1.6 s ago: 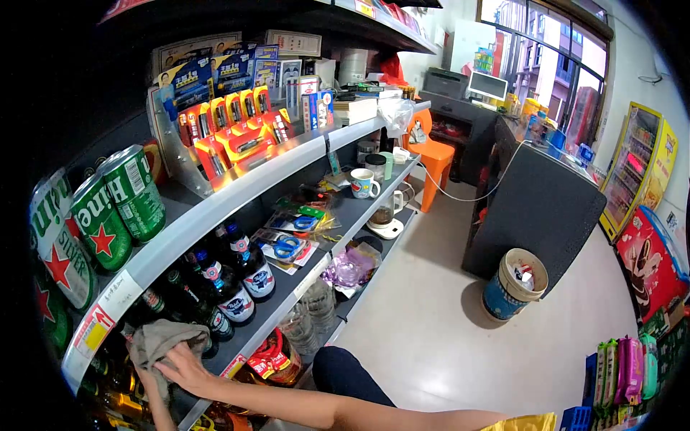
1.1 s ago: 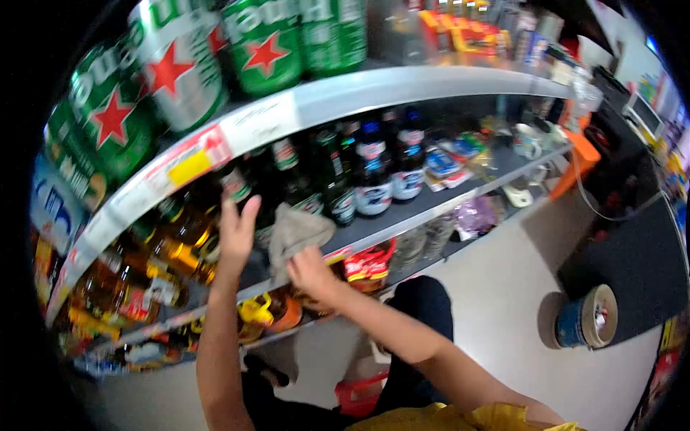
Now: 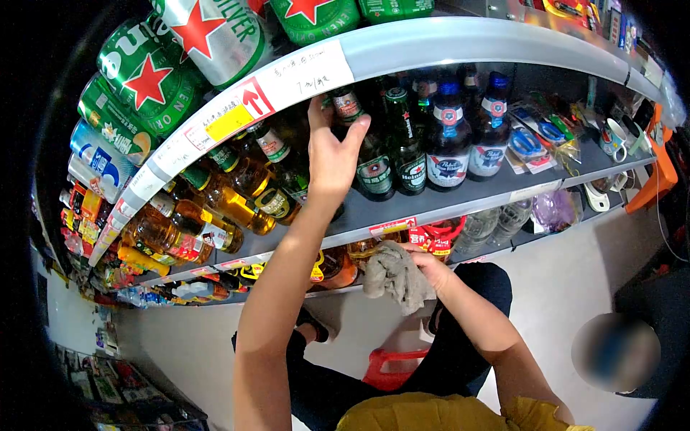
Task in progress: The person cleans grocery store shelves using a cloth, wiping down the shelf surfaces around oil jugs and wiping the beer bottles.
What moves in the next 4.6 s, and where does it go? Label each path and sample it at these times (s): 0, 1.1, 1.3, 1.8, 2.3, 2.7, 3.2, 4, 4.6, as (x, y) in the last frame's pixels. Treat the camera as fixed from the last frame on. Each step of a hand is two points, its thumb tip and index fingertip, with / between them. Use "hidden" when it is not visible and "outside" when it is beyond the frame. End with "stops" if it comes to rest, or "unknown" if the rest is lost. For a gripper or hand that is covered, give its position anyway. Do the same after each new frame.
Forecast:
grey cleaning cloth: (394, 276) (387, 204) (392, 204) (359, 193) (361, 193) (363, 199) (357, 190) (370, 175) (363, 195)
green Tsingtao beer bottle: (367, 156) (339, 203) (328, 229) (312, 318) (329, 315) (335, 318) (336, 316) (336, 315) (342, 315)
left hand: (364, 120)/(325, 96) (324, 202)/(319, 196) (295, 229)/(296, 228) (272, 316)/(279, 314) (309, 302)/(308, 302) (320, 303)/(318, 304) (322, 300)/(320, 301) (321, 299)/(320, 300) (326, 301)/(325, 304)
right hand: (404, 261)/(380, 247) (383, 222)/(380, 195) (388, 222)/(386, 196) (355, 188)/(366, 180) (356, 179)/(363, 171) (353, 179)/(353, 169) (338, 146)/(337, 141) (335, 140)/(339, 132) (357, 188)/(362, 179)

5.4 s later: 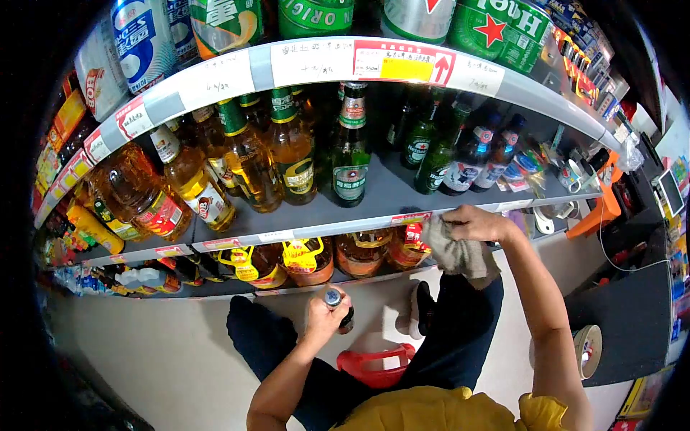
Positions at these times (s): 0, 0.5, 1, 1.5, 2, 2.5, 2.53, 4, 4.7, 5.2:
grey cleaning cloth: (459, 250) (384, 200) (380, 192) (398, 184) (400, 125) (381, 171) (384, 174) (392, 194) stops
right hand: (449, 231)/(451, 226) (377, 165)/(370, 150) (392, 187)/(389, 184) (399, 154)/(405, 144) (384, 130)/(391, 121) (384, 170)/(385, 165) (385, 173)/(385, 168) (375, 76)/(377, 62) (381, 57)/(386, 43) (380, 70)/(387, 51)

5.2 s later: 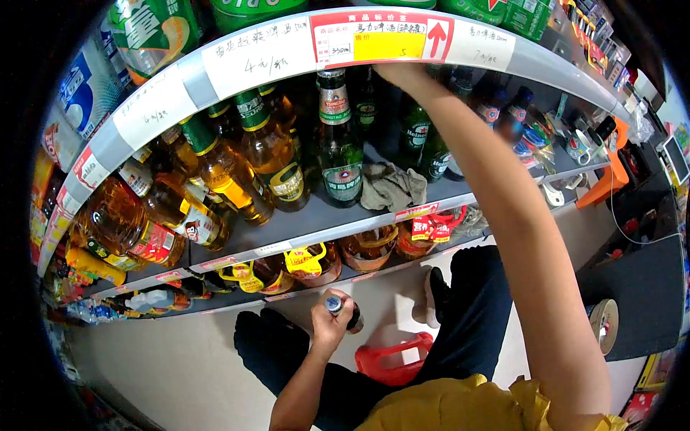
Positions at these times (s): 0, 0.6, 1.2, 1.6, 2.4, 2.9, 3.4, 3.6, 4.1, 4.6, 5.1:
grey cleaning cloth: (392, 187) (389, 176) (387, 150) (384, 156) (396, 193) (396, 193) (396, 193) (396, 193) (385, 188) (407, 171) (397, 183)
green Heineken beer bottle: (416, 129) (416, 129) (416, 129) (416, 129) (416, 129) (409, 123) (385, 117) stops
right hand: (362, 51)/(367, 29) (387, 162)/(385, 149) (377, 144)/(374, 128) (371, 158)/(374, 150) (407, 107)/(405, 92) (405, 54)/(404, 37) (377, 56)/(379, 32) (377, 72)/(380, 55) (393, 179)/(389, 175) (395, 148)/(394, 142) (377, 170)/(380, 165)

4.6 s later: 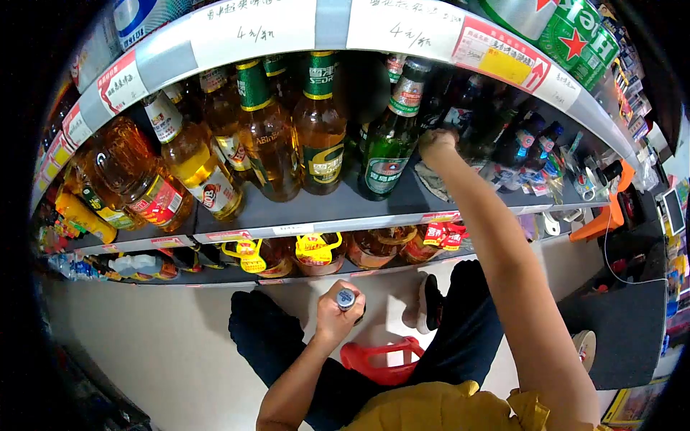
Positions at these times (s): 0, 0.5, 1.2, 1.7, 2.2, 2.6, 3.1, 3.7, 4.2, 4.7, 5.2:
grey cleaning cloth: (433, 177) (427, 186) (471, 237) (450, 218) (447, 194) (458, 208) (525, 213) (482, 208) (451, 207) (450, 225) (406, 299)
green Tsingtao beer bottle: (350, 307) (353, 309) (360, 311) (361, 311) (359, 309) (362, 312) (359, 315) (365, 313) (360, 309) (357, 316) (394, 338)
green Heineken beer bottle: (485, 145) (485, 145) (478, 160) (444, 132) (436, 131) stops
left hand: (363, 295)/(356, 296) (362, 296)/(358, 299) (368, 296)/(363, 297) (367, 295)/(362, 297) (367, 294)/(362, 295) (369, 296)/(364, 297) (365, 298)/(362, 301) (369, 295)/(367, 298) (367, 294)/(363, 296) (362, 299)/(359, 300) (406, 317)/(390, 287)
right hand: (427, 152)/(426, 146) (410, 170)/(411, 165) (471, 197)/(476, 189) (452, 184)/(452, 168) (437, 178)/(445, 153) (453, 200)/(450, 187) (531, 200)/(529, 187) (483, 223)/(491, 198) (464, 182)/(470, 156) (457, 214)/(442, 207) (430, 328)/(411, 290)

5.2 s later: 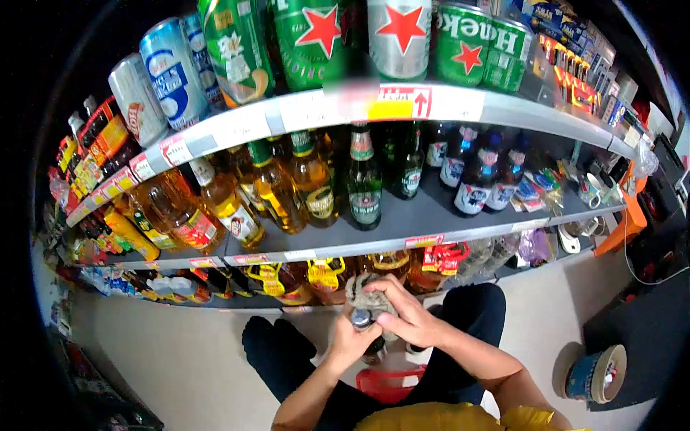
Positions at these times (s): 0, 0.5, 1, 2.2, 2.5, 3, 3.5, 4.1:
grey cleaning cloth: (369, 297) (389, 275) (384, 280) (353, 290) (342, 284) (330, 283) (341, 295) (340, 298)
green Tsingtao beer bottle: (370, 337) (377, 306) (374, 312) (343, 319) (339, 317) (341, 324) (351, 332) (348, 335)
green Heineken beer bottle: (409, 167) (409, 167) (428, 177) (445, 187) stops
green Heineken beer bottle: (407, 155) (407, 155) (407, 155) (404, 159) (411, 162) (420, 176) (419, 177) (416, 190)
left hand: (380, 320)/(367, 295) (389, 292)/(380, 274) (385, 298)/(374, 277) (358, 306)/(346, 286) (345, 301)/(336, 287) (328, 296)/(316, 281) (341, 311)/(332, 296) (339, 315)/(328, 297)
right hand: (379, 317)/(370, 289) (407, 155)/(433, 132) (422, 152)/(440, 140) (400, 118)/(415, 97) (409, 129)/(411, 116) (418, 136)/(423, 116) (423, 142)/(421, 119) (420, 150)/(418, 130)

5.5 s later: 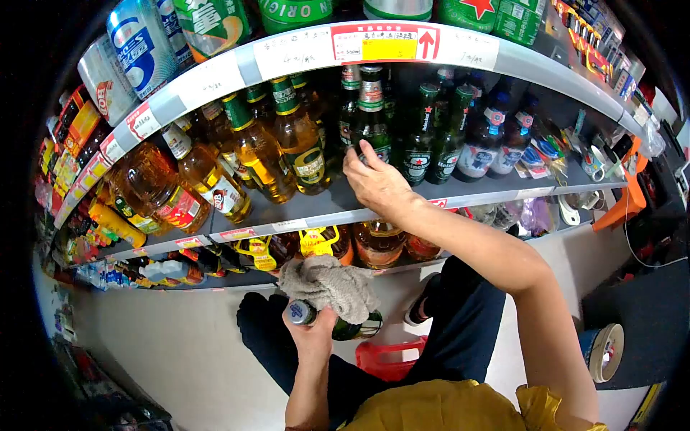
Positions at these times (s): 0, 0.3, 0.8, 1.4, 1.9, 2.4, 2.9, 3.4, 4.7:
grey cleaning cloth: (329, 284) (329, 283) (343, 276) (403, 268) (397, 283) (394, 282) (384, 287) (386, 287) (300, 141)
green Tsingtao beer bottle: (345, 321) (343, 320) (341, 313) (333, 252) (360, 159) (363, 153) (356, 144) (357, 141) (337, 130)
left hand: (329, 302)/(312, 282) (328, 300)/(313, 278) (348, 296)/(338, 273) (317, 209)/(314, 201) (341, 83)/(334, 99) (357, 83)/(350, 96) (363, 81)/(346, 84) (361, 102)/(334, 86) (233, 160)/(222, 142)
right hand: (365, 185)/(355, 165) (370, 192)/(361, 174) (359, 316)/(354, 253) (410, 265)/(398, 257) (407, 280)/(392, 272) (410, 280)/(395, 270) (401, 286)/(386, 275) (400, 286)/(391, 276) (316, 182)/(296, 142)

